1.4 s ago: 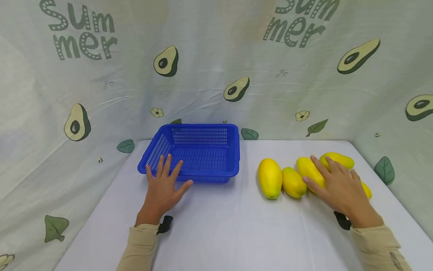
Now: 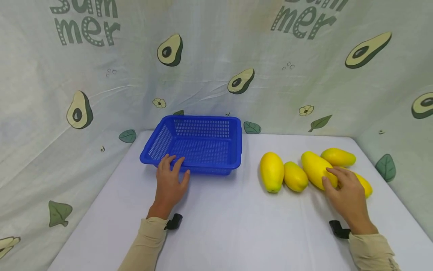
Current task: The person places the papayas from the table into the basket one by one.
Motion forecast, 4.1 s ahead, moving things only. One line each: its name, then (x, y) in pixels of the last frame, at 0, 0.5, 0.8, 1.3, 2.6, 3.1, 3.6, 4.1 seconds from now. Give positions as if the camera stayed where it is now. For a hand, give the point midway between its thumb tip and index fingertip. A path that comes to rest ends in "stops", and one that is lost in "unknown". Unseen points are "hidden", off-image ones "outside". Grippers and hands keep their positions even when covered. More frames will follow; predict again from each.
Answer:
large yellow papaya: (319, 171) (322, 170) (324, 171) (323, 170) (320, 166) (319, 163) (314, 160) (307, 154)
right hand: (331, 176) (333, 176) (333, 178) (332, 176) (332, 170) (334, 167) (331, 163) (323, 156)

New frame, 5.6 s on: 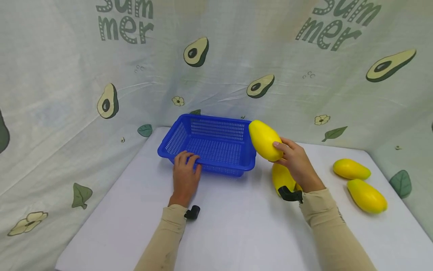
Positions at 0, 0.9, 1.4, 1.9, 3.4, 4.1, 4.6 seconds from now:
large yellow papaya: (266, 141) (236, 138) (227, 138) (217, 143) (203, 154) stops
right hand: (276, 139) (244, 135) (235, 135) (223, 140) (204, 153) (211, 139) (230, 134)

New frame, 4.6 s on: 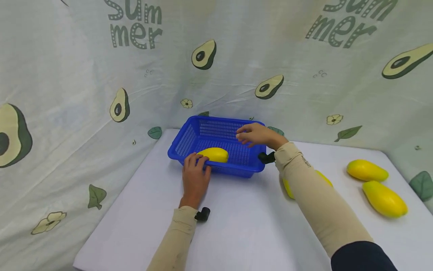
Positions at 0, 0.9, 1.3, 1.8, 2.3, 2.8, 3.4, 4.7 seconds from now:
right hand: (238, 136) (273, 140) (286, 146) (306, 155) (318, 162) (337, 164) (330, 175) (328, 178)

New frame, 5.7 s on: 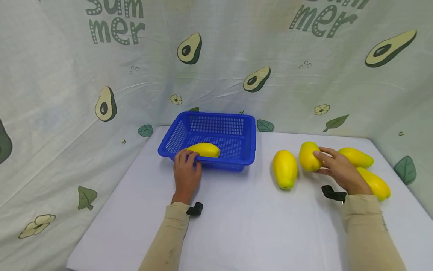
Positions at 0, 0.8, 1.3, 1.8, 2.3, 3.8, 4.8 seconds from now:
small yellow papaya: (311, 157) (279, 136) (257, 130) (243, 129) (234, 130) (223, 139) (220, 136)
right hand: (321, 151) (287, 129) (263, 122) (249, 123) (239, 124) (227, 134) (228, 130)

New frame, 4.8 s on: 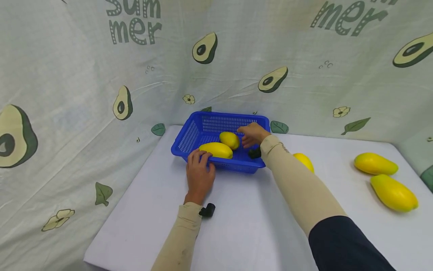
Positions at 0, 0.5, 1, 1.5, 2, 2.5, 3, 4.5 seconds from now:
large yellow papaya with green tip: (303, 165) (303, 165) (303, 165) (303, 165) (303, 165) (303, 165) (303, 165) (308, 177)
right hand: (242, 131) (241, 132) (253, 124) (274, 126) (292, 135) (314, 144) (324, 152) (311, 163)

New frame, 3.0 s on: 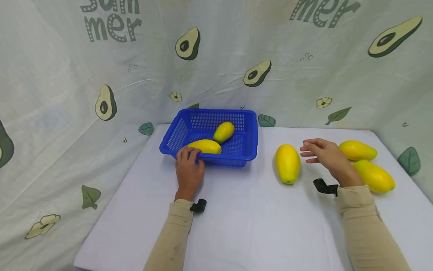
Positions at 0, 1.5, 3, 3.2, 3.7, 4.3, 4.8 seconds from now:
large yellow papaya with green tip: (287, 164) (286, 164) (289, 165) (289, 165) (291, 161) (293, 157) (289, 155)
right hand: (308, 142) (296, 154) (298, 154) (298, 154) (301, 151) (304, 147) (298, 145)

